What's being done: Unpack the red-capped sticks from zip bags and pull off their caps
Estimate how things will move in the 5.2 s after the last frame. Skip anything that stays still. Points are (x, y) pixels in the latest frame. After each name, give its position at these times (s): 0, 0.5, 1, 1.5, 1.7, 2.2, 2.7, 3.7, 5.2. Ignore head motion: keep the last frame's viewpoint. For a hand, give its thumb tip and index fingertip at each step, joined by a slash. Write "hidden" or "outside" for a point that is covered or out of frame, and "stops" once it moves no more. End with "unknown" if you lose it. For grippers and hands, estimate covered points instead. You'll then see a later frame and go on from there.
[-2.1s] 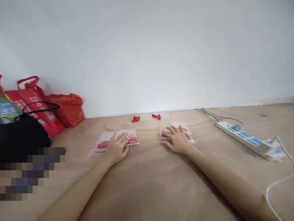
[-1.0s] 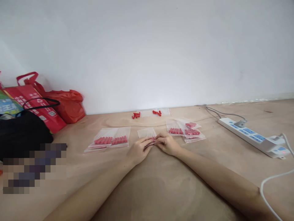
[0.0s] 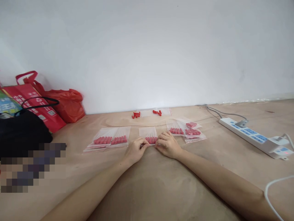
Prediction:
clear zip bag of red-capped sticks: (148, 136) (148, 136) (148, 135) (147, 135) (146, 135) (147, 138) (149, 138) (150, 145) (150, 144)
left hand: (148, 144)/(149, 147) (149, 144)/(149, 147) (151, 145)/(154, 146) (150, 144)/(152, 149) (149, 142)/(150, 146) (145, 138)/(146, 140) (147, 147)/(149, 145) (149, 149)/(149, 138) (149, 148)/(150, 141)
right hand: (156, 145)/(157, 146) (155, 145)/(155, 147) (154, 145)/(151, 147) (153, 145)/(152, 148) (152, 146)/(151, 149) (156, 147)/(156, 149) (162, 140)/(158, 137) (154, 154)/(153, 145) (159, 147)/(153, 145)

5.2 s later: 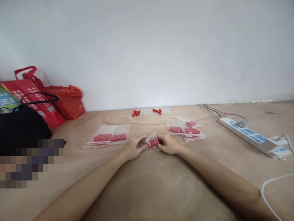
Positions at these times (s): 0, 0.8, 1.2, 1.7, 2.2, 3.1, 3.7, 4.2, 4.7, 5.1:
small bunch of red-capped sticks: hidden (157, 139) (159, 138) (164, 130) (165, 128) (162, 130) (159, 130) stops
red-capped stick: hidden hidden hidden (165, 141) (165, 141) (165, 141) (172, 132) (166, 129) hidden hidden
left hand: (148, 146)/(149, 139) (148, 145)/(148, 138) (148, 144)/(147, 137) (145, 142)/(144, 133) (145, 142)/(150, 135) (145, 143)/(150, 136) (144, 143)/(148, 136) (147, 146)/(154, 138) (147, 146)/(153, 137) (147, 148)/(151, 138)
right hand: (158, 145)/(152, 143) (160, 146)/(154, 139) (160, 142)/(156, 138) (167, 128)/(167, 125) (168, 130)/(163, 129) (166, 134)/(165, 133) (172, 135)/(171, 135) (164, 132)/(164, 131) (163, 137)/(163, 138) (153, 152)/(151, 140)

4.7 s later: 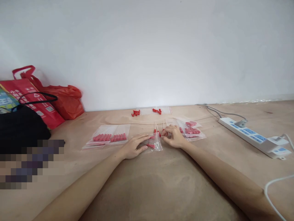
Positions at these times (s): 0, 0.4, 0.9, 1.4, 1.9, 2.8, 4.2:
clear zip bag of red-capped sticks: (153, 143) (150, 145) (149, 145) (151, 146) (153, 147) (150, 147) (105, 132)
small bunch of red-capped sticks: hidden (150, 147) (152, 146) (155, 145) (165, 142) (169, 125) (164, 130)
left hand: (147, 146)/(153, 137) (147, 148)/(151, 138) (144, 144)/(149, 136) (146, 152)/(152, 139) (148, 157)/(155, 145) (156, 156)/(162, 142) (102, 129)/(97, 128)
right hand: (162, 137)/(162, 138) (153, 152)/(151, 140) unknown

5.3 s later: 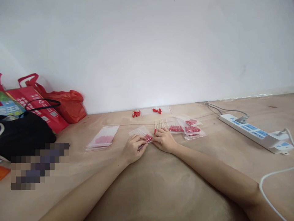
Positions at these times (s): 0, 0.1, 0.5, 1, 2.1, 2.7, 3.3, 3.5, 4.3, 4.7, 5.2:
clear zip bag of red-capped sticks: (142, 134) (142, 134) (142, 135) (142, 136) (142, 137) (144, 146) stops
small bunch of red-capped sticks: hidden hidden hidden hidden hidden hidden hidden hidden hidden (148, 145) (157, 140)
left hand: (147, 144)/(149, 145) (146, 143)/(148, 145) (146, 144)/(145, 146) (146, 144)/(146, 146) (141, 139)/(141, 142) (144, 151)/(146, 140) (145, 152)/(145, 141) stops
right hand: (152, 140)/(152, 141) (152, 141)/(152, 141) (153, 142)/(153, 143) (152, 142)/(152, 144) (154, 143)/(151, 146) (154, 144)/(153, 144) (151, 154)/(155, 149) (151, 156)/(153, 146) (151, 154)/(152, 148) (150, 152)/(150, 146) (157, 144)/(159, 137)

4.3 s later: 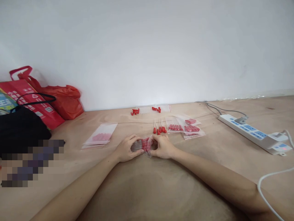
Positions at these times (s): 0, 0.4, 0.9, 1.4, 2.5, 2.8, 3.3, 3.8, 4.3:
small bunch of red-capped sticks: hidden (147, 144) (155, 138) (168, 126) (153, 126) (153, 126) (155, 128) stops
left hand: (143, 150)/(144, 141) (143, 149)/(144, 142) (143, 149)/(143, 142) (143, 149)/(144, 141) (144, 149)/(144, 141) (144, 149)/(144, 141) (145, 133)/(147, 128) (151, 125)/(153, 120) (142, 153)/(145, 142)
right hand: (149, 153)/(150, 147) (149, 151)/(149, 144) (155, 143)/(157, 136) (172, 123)/(172, 120) (154, 134)/(151, 131) (153, 132)/(151, 131) (156, 134)/(156, 126) (157, 130)/(155, 127) (152, 146)/(152, 143)

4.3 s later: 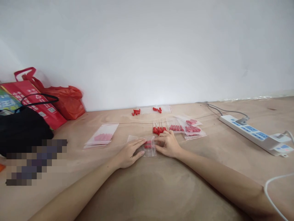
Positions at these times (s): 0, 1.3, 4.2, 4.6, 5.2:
clear zip bag of red-capped sticks: (144, 145) (144, 146) (120, 131) stops
clear zip bag of red-capped sticks: (102, 138) (102, 138) (94, 138) (74, 120) (138, 137)
small bunch of red-capped sticks: (147, 145) (171, 116) (167, 127) stops
left hand: (143, 153)/(146, 142) (145, 155)/(151, 148) (85, 131)/(84, 133) (76, 121)/(71, 118) (131, 136)/(130, 137)
right hand: (153, 146)/(153, 143) (174, 118)/(175, 116) (167, 128)/(166, 128) (167, 128)/(166, 128) (164, 132)/(162, 131)

